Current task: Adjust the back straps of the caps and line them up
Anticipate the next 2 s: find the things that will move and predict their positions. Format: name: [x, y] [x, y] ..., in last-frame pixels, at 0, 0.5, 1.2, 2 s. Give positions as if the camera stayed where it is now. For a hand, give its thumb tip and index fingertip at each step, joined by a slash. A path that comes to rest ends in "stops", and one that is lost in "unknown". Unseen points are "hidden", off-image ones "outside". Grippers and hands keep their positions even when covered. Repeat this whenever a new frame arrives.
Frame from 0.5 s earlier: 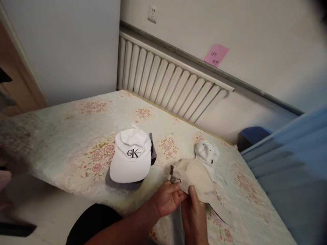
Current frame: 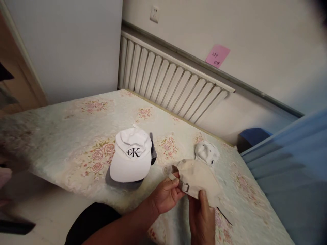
beige cap: [198, 180] [201, 181] [197, 175] [198, 170]
left hand: [179, 181]/[183, 172] [172, 171]/[183, 174] [166, 166]/[171, 162] [180, 184]/[178, 188]
right hand: [197, 190]/[201, 181] [205, 186]/[207, 176] [212, 187]/[215, 175] [221, 179]/[219, 168]

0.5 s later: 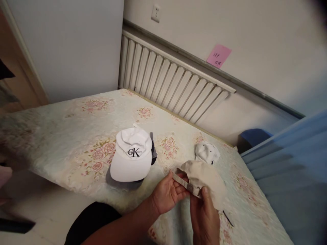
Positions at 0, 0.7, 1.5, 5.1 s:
beige cap: [202, 181] [198, 175] [199, 170] hidden
left hand: [173, 172]/[184, 175] [167, 166]/[172, 162] [181, 184]/[179, 188] [176, 180]/[175, 183]
right hand: [205, 187]/[208, 176] [213, 187]/[216, 175] [222, 180]/[220, 169] unknown

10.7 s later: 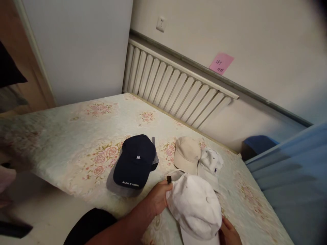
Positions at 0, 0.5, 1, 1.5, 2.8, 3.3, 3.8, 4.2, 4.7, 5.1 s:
white cap with CK logo: [195, 206] [198, 205] [202, 208] [203, 207] [211, 215] [212, 215] [214, 215] [217, 215] stops
left hand: [177, 185]/[176, 183] [180, 194]/[179, 192] [180, 192]/[179, 194] [172, 192]/[173, 188] [175, 191]/[174, 183] [183, 195]/[180, 190] [185, 203]/[184, 196] [189, 210]/[188, 202] [189, 210]/[189, 204] [194, 219]/[192, 212]
right hand: [216, 218]/[214, 213] [226, 202]/[226, 202] [175, 226]/[173, 218] [185, 218]/[185, 221] [201, 234]/[198, 238] [205, 234]/[200, 237] [210, 232]/[206, 236] [195, 223]/[198, 219] [198, 219]/[202, 218] [195, 219]/[197, 215]

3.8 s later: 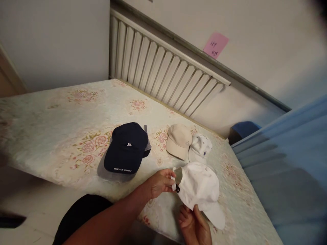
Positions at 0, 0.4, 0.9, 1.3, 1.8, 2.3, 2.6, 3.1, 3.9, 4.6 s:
left hand: [175, 183]/[174, 177] [178, 188]/[178, 182] [178, 188]/[178, 183] [182, 195]/[181, 190] [180, 193]/[182, 186] [181, 195]/[181, 189] [184, 197]/[181, 192] [181, 191]/[182, 190] [180, 191]/[180, 186] [180, 190]/[180, 186]
right hand: [196, 204]/[192, 207] [183, 198]/[186, 195] [185, 195]/[190, 194] [183, 194]/[185, 192] [184, 196]/[184, 193] [182, 197]/[182, 194] [184, 196]/[184, 194] [186, 196]/[187, 194] [184, 196]/[185, 194] [183, 196]/[182, 194]

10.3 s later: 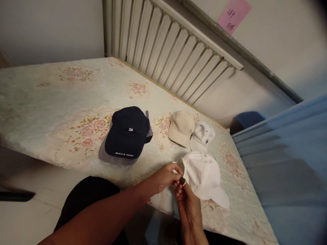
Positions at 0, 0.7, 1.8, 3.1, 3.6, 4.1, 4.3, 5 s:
white cap with CK logo: [203, 177] [204, 177] [204, 178] [205, 183] [206, 182] [204, 174] [204, 173] [202, 172]
left hand: [181, 178]/[181, 175] [181, 178]/[181, 174] [181, 178]/[182, 175] [174, 159]/[176, 160] [175, 162]/[175, 164] [185, 188]/[185, 181] [183, 185]/[185, 177] [181, 184]/[184, 188]
right hand: [182, 179]/[181, 178] [183, 179]/[183, 178] [187, 185]/[185, 180] unknown

